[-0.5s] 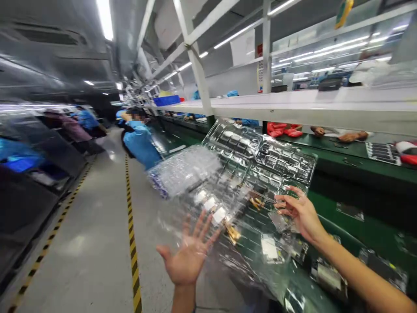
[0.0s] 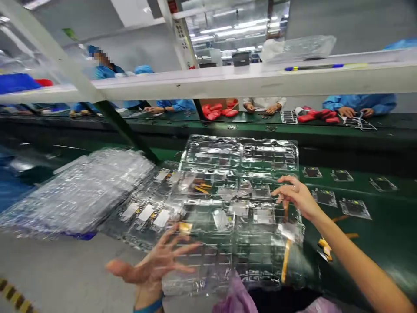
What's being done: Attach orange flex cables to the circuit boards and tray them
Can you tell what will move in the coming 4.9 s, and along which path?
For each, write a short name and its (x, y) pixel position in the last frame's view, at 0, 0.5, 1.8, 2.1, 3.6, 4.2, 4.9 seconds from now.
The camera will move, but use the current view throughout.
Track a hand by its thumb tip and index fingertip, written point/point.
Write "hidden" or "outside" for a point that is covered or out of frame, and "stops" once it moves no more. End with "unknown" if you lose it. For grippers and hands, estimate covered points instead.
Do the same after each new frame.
clear plastic tray: (235, 213) hidden (267, 244) (269, 242) hidden (274, 232) (273, 235)
circuit board with silver shield: (355, 208) (355, 208) (358, 205) (353, 208) (285, 207) (284, 211) (293, 212)
right hand: (277, 188)/(277, 183) (324, 198)/(327, 187) (354, 214)/(355, 203) (356, 203)/(355, 205) (319, 205)/(312, 202) (285, 218)/(284, 198) (297, 203)/(291, 203)

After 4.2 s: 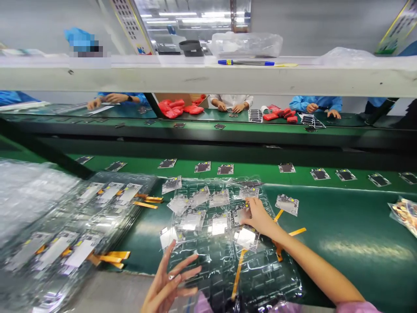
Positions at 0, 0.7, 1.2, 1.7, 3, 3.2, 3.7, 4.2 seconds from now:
clear plastic tray: (225, 243) (226, 246) (233, 240) (239, 245) stops
circuit board with silver shield: (242, 216) (251, 215) (249, 213) (248, 211) (242, 212) stops
circuit board with silver shield: (287, 204) (287, 204) (283, 202) (281, 202) (259, 210) stops
left hand: (180, 269)/(171, 244) (182, 267)/(176, 243) (174, 254)/(159, 237) (253, 227)/(255, 214) (234, 219)/(238, 206) (240, 215)/(241, 208) (241, 220)/(240, 205) (237, 212)/(237, 202)
right hand: (243, 223)/(243, 201) (254, 205)/(250, 205) (274, 204)/(276, 192) (282, 209)/(282, 190) (286, 219)/(281, 213) (271, 213)/(267, 208) (264, 215)/(259, 204) (261, 212)/(261, 204)

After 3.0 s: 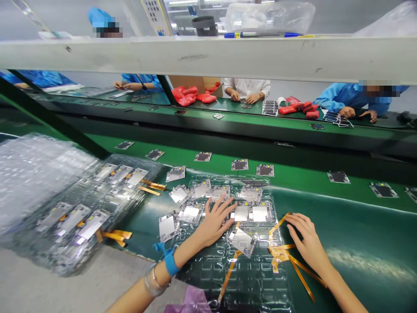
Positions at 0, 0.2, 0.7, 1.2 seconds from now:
right hand: (289, 228)/(284, 220) (272, 219)/(269, 212) (265, 219)/(261, 206) (262, 216)/(262, 207)

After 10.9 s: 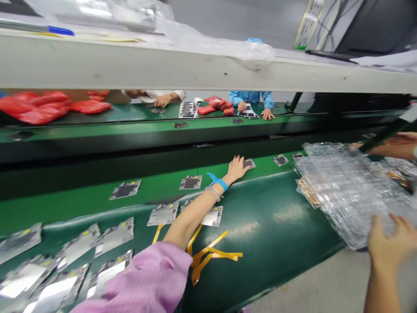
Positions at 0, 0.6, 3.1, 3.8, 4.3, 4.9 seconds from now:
clear plastic tray: hidden hidden (281, 258) (282, 227) stops
stack of clear plastic trays: (355, 191) (346, 187) stops
circuit board with yellow sticker: (248, 163) (250, 165) (223, 226) (136, 234) (129, 269) (135, 271)
left hand: (248, 167)/(246, 161) (251, 167)/(249, 164) (232, 230)/(235, 212) (161, 216)/(166, 212) (160, 258)/(165, 257) (155, 268)/(157, 269)
right hand: (365, 214)/(375, 202) (352, 197)/(354, 192) outside (227, 276)/(229, 254) (191, 251)/(194, 254) (175, 270)/(175, 274)

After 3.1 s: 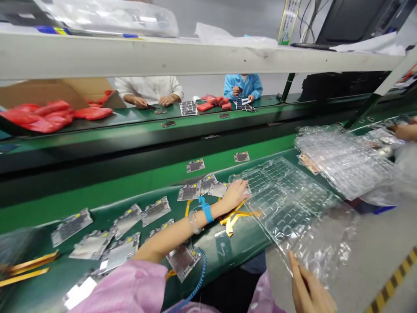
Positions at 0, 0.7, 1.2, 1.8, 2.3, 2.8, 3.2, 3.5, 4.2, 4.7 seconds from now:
clear plastic tray: (293, 209) (289, 192) stops
circuit board with yellow sticker: (244, 191) (189, 187) (186, 214) (195, 210) (190, 212) (191, 218) (190, 219) (190, 218) (192, 223) (192, 222)
orange flex cable: hidden hidden hidden hidden (221, 219) (222, 224) (220, 222) (222, 223) (219, 232) (220, 231)
left hand: (250, 197)/(250, 183) (198, 182)/(199, 181) (202, 214)/(204, 214) (203, 214)/(204, 217) (210, 218)/(212, 216) (210, 224)/(211, 225) (209, 224)/(210, 227) (209, 223)/(210, 226) (211, 230)/(211, 232) (211, 229)/(210, 233)
right hand: (296, 277)/(294, 259) (255, 221)/(253, 209) (224, 207)/(225, 211) (217, 216)/(218, 220) (219, 218)/(220, 226) (215, 226)/(220, 236) (213, 223)/(217, 234) (214, 225)/(218, 235) (215, 235)/(219, 247) (213, 235)/(217, 251)

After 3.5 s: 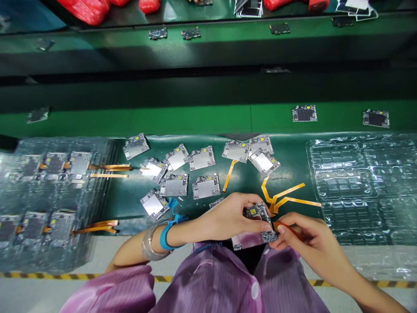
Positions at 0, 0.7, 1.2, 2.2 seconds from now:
circuit board with yellow sticker: (257, 223) (256, 228) (256, 227) (304, 206)
orange flex cable: (287, 228) (279, 234) (279, 231) (313, 234)
left hand: (274, 228)/(269, 222) (273, 234)/(267, 228) (274, 232)/(266, 228) (299, 196)/(300, 184)
right hand: (277, 228)/(277, 237) (274, 236)/(277, 252) (270, 234)/(272, 253) (320, 205)/(317, 212)

